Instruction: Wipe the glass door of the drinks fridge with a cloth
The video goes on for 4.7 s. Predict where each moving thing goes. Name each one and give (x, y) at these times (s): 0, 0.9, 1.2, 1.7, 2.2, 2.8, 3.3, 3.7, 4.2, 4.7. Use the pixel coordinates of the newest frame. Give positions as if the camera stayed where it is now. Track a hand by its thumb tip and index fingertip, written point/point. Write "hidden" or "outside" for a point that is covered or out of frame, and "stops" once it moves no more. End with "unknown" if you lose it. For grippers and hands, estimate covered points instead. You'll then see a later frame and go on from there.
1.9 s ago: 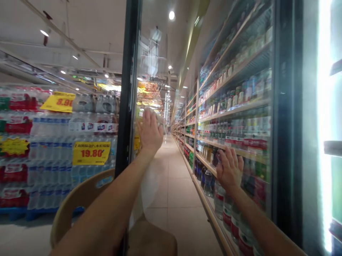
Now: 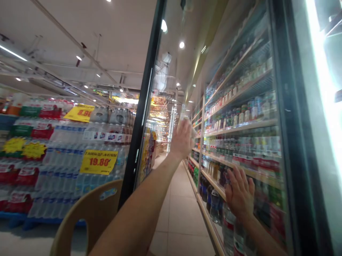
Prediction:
white cleaning cloth: (189, 134) (181, 143) (165, 140) (174, 146) (181, 185) (151, 179) (173, 186) (187, 174) (183, 162) (187, 153)
left hand: (189, 135)/(189, 122) (181, 146)/(183, 133) (171, 143)/(169, 130) (174, 152)/(174, 137) (176, 185)/(183, 173) (154, 189)/(153, 176) (170, 191)/(174, 177) (187, 178)/(193, 165) (179, 168)/(186, 156) (190, 161)/(192, 145)
right hand: (227, 182)/(229, 170) (219, 176)/(221, 162) (205, 162)/(209, 149) (207, 163)/(210, 150) (207, 164)/(209, 151) (207, 164)/(209, 151) (207, 164)/(209, 150) (208, 164)/(210, 150) stops

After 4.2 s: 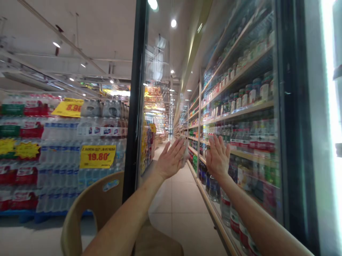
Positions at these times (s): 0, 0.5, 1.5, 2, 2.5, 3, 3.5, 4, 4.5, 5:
white cleaning cloth: (182, 150) (186, 141) (193, 129) (214, 129) (209, 141) (220, 147) (223, 178) (254, 183) (252, 138) (245, 104)
left hand: (179, 156)/(184, 144) (189, 148)/(190, 133) (176, 147)/(173, 132) (176, 147)/(173, 132) (177, 147)/(173, 132) (176, 147)/(173, 133) (176, 147)/(173, 133) (176, 147)/(173, 133) (175, 146)/(173, 132) (170, 130)/(162, 118)
right hand: (207, 151)/(209, 137) (208, 152)/(209, 139) (192, 142)/(189, 132) (213, 146)/(210, 136) (209, 157)/(205, 147) (215, 163)/(213, 152) (219, 194)/(214, 181) (245, 198)/(246, 184) (239, 149)/(248, 136) (234, 115)/(239, 103)

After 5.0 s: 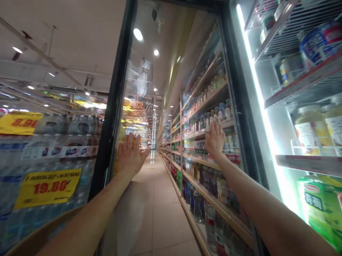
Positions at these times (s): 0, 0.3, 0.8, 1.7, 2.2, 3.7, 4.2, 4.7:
white cleaning cloth: (213, 124) (214, 121) (195, 114) (169, 118) (204, 122) (213, 150) (237, 161) (207, 177)
left hand: (148, 150)/(140, 138) (147, 149)/(138, 136) (133, 147)/(135, 137) (124, 141)/(124, 127) (134, 147)/(130, 133) (162, 161)/(155, 145) (162, 160)/(155, 145) (162, 183)/(158, 166)
right hand: (206, 134)/(209, 123) (208, 129)/(208, 118) (185, 123)/(187, 112) (166, 134)/(161, 121) (193, 135)/(197, 123) (205, 163)/(204, 150) (224, 171)/(229, 158) (210, 190)/(207, 176)

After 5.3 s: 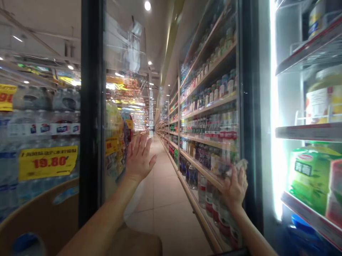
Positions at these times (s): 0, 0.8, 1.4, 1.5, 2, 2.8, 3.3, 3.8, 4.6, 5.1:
white cleaning cloth: (238, 169) (231, 172) (183, 156) (186, 150) (165, 140) (181, 118) (177, 114) (167, 118) (167, 160) (169, 175)
right hand: (222, 179)/(229, 168) (218, 185)/(223, 174) (188, 167)/(180, 156) (188, 162)/(180, 151) (168, 155)/(166, 136) (191, 141)/(191, 128) stops

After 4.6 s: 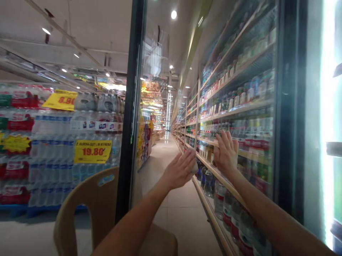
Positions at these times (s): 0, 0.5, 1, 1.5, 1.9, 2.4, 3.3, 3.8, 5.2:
white cleaning cloth: (192, 162) (193, 177) (188, 189) (157, 182) (152, 171) (153, 156) (190, 146) (188, 154) (166, 115)
left hand: (187, 169)/(192, 155) (192, 183)/(197, 170) (186, 196)/(191, 183) (163, 191)/(166, 177) (159, 180)/(158, 166) (158, 167)/(154, 154) (190, 153)/(195, 140) (182, 157)/(193, 147) (170, 121)/(170, 107)

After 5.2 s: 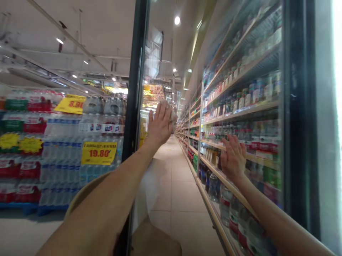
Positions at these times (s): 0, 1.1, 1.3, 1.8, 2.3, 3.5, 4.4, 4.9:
white cleaning cloth: (170, 118) (218, 124) (239, 120) (251, 120) (215, 129) (258, 179) (234, 214) (268, 185)
left hand: (173, 125)/(174, 111) (172, 133)/(169, 119) (176, 134)/(172, 121) (175, 135)/(172, 122) (175, 146)/(171, 131) (172, 159)/(169, 144) stops
right hand: (222, 151)/(222, 139) (221, 128)/(220, 122) (235, 123)/(237, 113) (244, 126)/(251, 114) (207, 143)/(210, 127) (240, 189)/(247, 176) (231, 230)/(226, 214) (251, 195)/(262, 184)

